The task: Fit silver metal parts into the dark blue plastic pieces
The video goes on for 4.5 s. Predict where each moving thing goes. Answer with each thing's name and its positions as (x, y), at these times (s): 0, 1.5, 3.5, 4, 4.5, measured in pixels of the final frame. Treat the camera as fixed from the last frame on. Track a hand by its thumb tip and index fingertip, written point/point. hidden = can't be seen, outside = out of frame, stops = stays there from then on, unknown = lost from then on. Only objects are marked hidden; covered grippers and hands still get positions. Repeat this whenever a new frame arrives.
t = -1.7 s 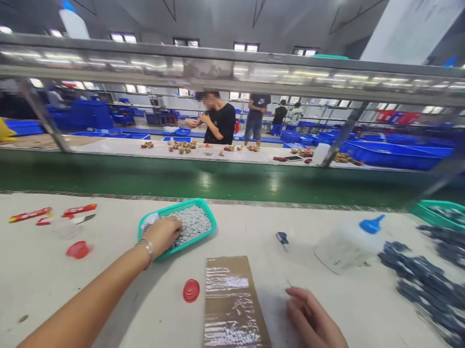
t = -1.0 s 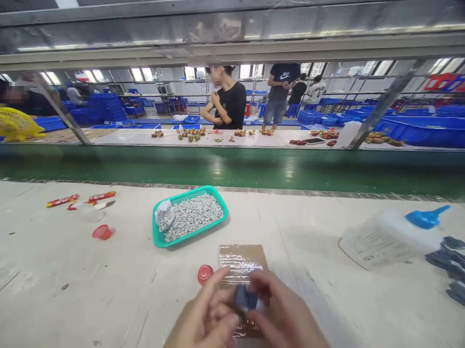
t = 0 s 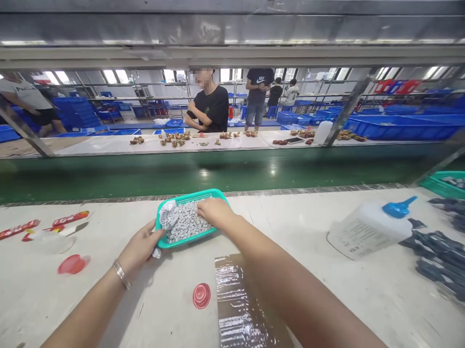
green basket of silver parts: (192, 218) (272, 214) stops
white glue bottle with blue nozzle: (369, 230) (369, 230) (375, 194) (391, 198) (418, 206)
left hand: (169, 227)/(170, 222) outside/(241, 297) unknown
right hand: (196, 212)/(199, 209) (308, 272)/(307, 275) (379, 199)/(385, 198) unknown

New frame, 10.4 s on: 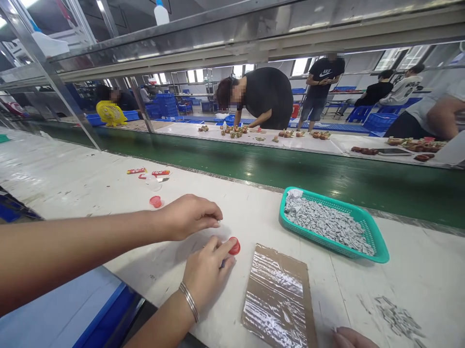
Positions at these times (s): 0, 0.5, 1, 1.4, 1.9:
dark blue plastic piece with gray tip: hidden (249, 324) (250, 323) (254, 329) outside
left hand: (221, 221)/(221, 223) (240, 242)/(233, 250) (248, 288)/(250, 275) outside/(254, 306) outside/(272, 329)

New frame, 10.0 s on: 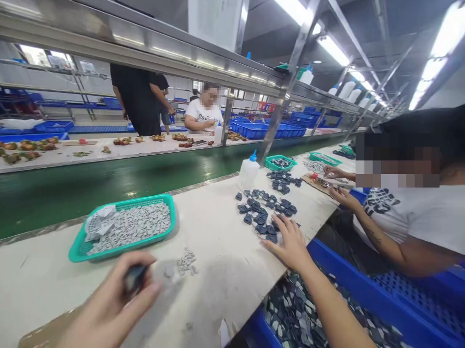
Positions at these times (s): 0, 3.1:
right hand: (263, 233)/(271, 212) (282, 286)/(281, 286)

